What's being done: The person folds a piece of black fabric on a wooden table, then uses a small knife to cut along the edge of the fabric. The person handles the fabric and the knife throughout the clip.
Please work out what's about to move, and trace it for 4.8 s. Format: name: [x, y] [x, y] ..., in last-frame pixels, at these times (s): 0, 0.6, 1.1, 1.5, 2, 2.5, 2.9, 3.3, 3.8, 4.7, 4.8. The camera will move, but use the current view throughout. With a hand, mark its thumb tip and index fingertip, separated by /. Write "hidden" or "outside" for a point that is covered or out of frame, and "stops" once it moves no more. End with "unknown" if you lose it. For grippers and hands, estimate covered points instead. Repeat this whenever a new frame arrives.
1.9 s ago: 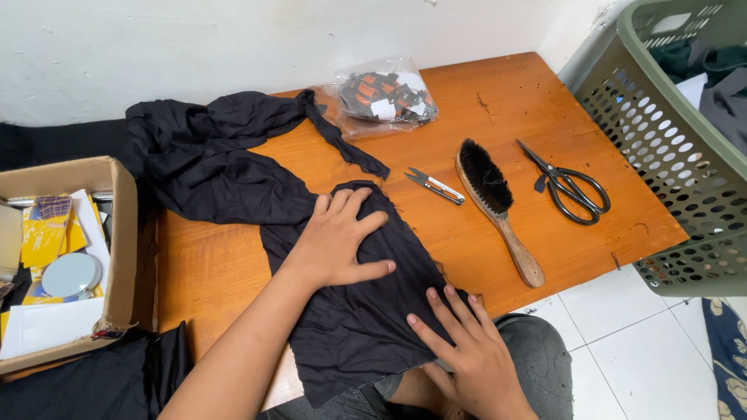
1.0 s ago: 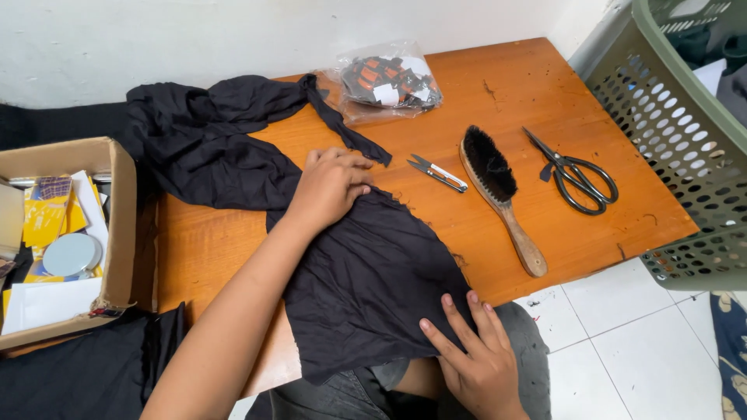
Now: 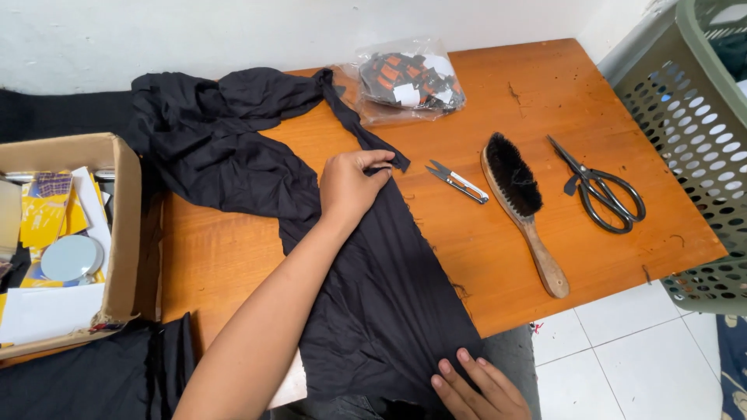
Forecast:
black fabric piece: [376, 278] [382, 292] [382, 282] [363, 269] [368, 267] [363, 273] [353, 250] [359, 254] stops
small metal thread snips: [459, 183] [459, 183] [459, 183] [459, 183] [459, 183] [475, 196] [530, 351] [512, 370] [509, 373] [502, 365] [501, 362]
left hand: [389, 169]/[392, 155] [386, 155]/[385, 149] [423, 246]/[416, 184] [399, 234]/[383, 162] [402, 239]/[379, 163] [403, 253]/[384, 166] [454, 312]/[448, 281] [469, 343]/[470, 296] [474, 322]/[482, 314] [478, 322]/[475, 333] [478, 322]/[475, 331]
right hand: [449, 411]/[433, 376] [454, 396]/[425, 375] [432, 365]/[438, 299] [450, 397]/[439, 340] [474, 215]/[470, 184] [486, 209]/[483, 183] [531, 364]/[531, 341] [515, 386]/[519, 344] [512, 387]/[512, 356] [502, 379]/[511, 352] [502, 381]/[510, 351]

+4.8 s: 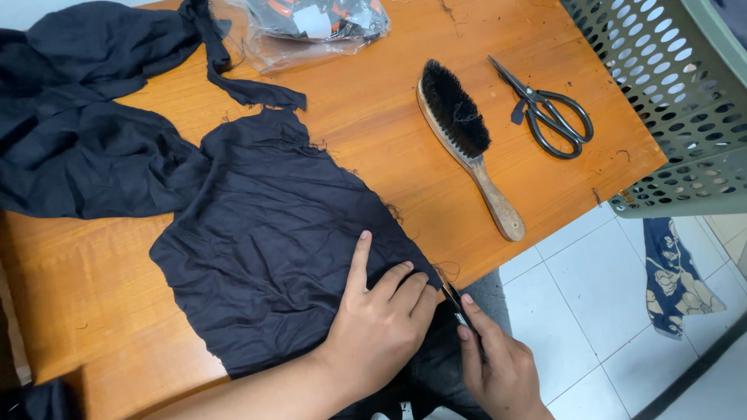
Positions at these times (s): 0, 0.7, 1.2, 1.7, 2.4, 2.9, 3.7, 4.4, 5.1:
left hand: [428, 288]/[426, 297] [430, 291]/[427, 301] [431, 294]/[425, 305] [431, 297]/[427, 303] [430, 291]/[436, 285] [429, 286]/[429, 298] [421, 287]/[430, 289] [418, 287]/[422, 300] [418, 288]/[422, 294]

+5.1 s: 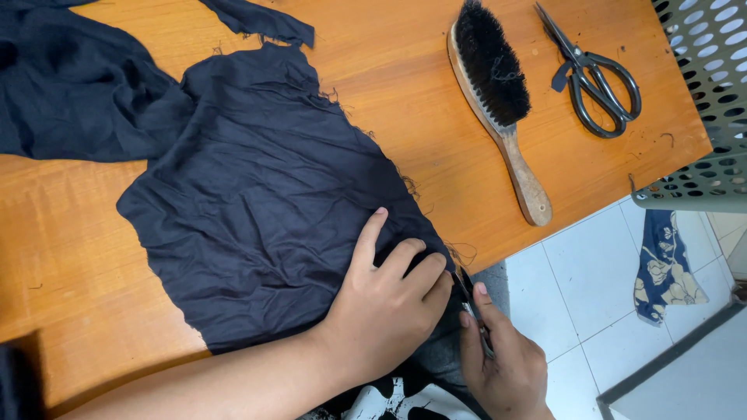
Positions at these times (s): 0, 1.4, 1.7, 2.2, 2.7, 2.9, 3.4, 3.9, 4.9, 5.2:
black fabric piece: [268, 190] [279, 195] [282, 194] [283, 193] [286, 191] stops
small metal thread snips: [469, 306] [478, 331] [476, 321] [472, 313] stops
left hand: [432, 272]/[435, 279] [454, 286]/[453, 291] [458, 286]/[458, 291] [455, 288]/[455, 293] [459, 288]/[455, 295] [460, 288]/[458, 295] [458, 289]/[457, 293] stops
right hand: [467, 320]/[479, 295] [486, 315]/[467, 346] [488, 310]/[470, 341] [482, 294]/[465, 331] stops

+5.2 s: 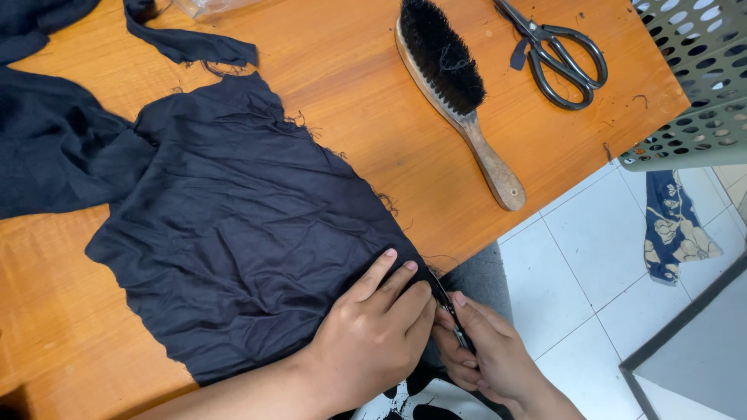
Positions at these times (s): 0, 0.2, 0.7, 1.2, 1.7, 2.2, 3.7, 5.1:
black fabric piece: [240, 223] [242, 223] [244, 223] [251, 227] [255, 229] [254, 227] [261, 230] [265, 249]
left hand: [424, 301]/[426, 304] [428, 305]/[431, 303] [435, 307]/[431, 306] [427, 315]/[433, 313] [437, 318]/[440, 310] [437, 318]/[438, 316] [436, 317]/[424, 328] [420, 333]/[426, 320]

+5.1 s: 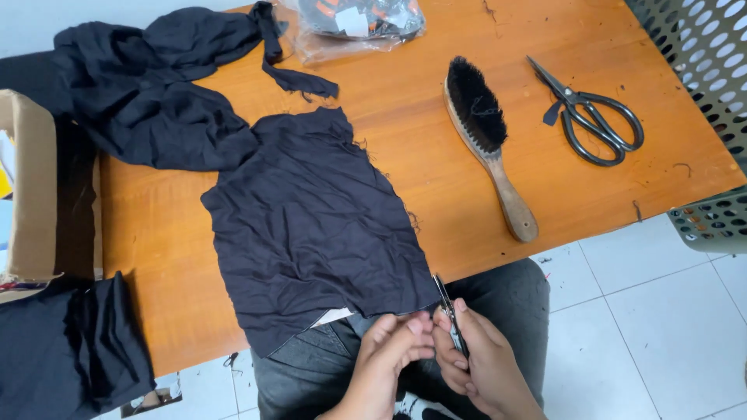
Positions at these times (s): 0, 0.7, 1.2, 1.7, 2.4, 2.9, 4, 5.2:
small metal thread snips: [449, 313] [449, 320] [447, 326] [447, 327] [448, 331] stops
left hand: [417, 323]/[427, 318] [431, 302]/[438, 323] [434, 305]/[435, 324] [433, 302]/[436, 324] [436, 305]/[439, 330] [437, 305]/[439, 329] [440, 312]/[441, 332] [436, 307]/[439, 335]
right hand: [459, 297]/[441, 336] [456, 304]/[439, 341] [452, 310]/[445, 361] [453, 313]/[435, 347] [456, 318]/[441, 352] [455, 318]/[440, 352] [455, 318]/[442, 352] [457, 324]/[444, 356]

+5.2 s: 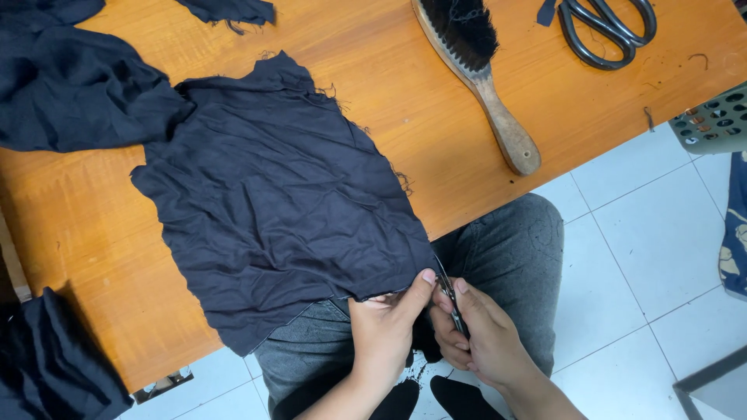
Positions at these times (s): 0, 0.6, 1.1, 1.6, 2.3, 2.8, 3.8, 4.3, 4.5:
right hand: [455, 280]/[445, 315] [457, 278]/[446, 314] [456, 279]/[448, 315] [455, 279]/[444, 316] [455, 278]/[444, 314] [456, 278]/[444, 316] [455, 274]/[444, 313] [455, 276]/[446, 317] [454, 276]/[456, 330]

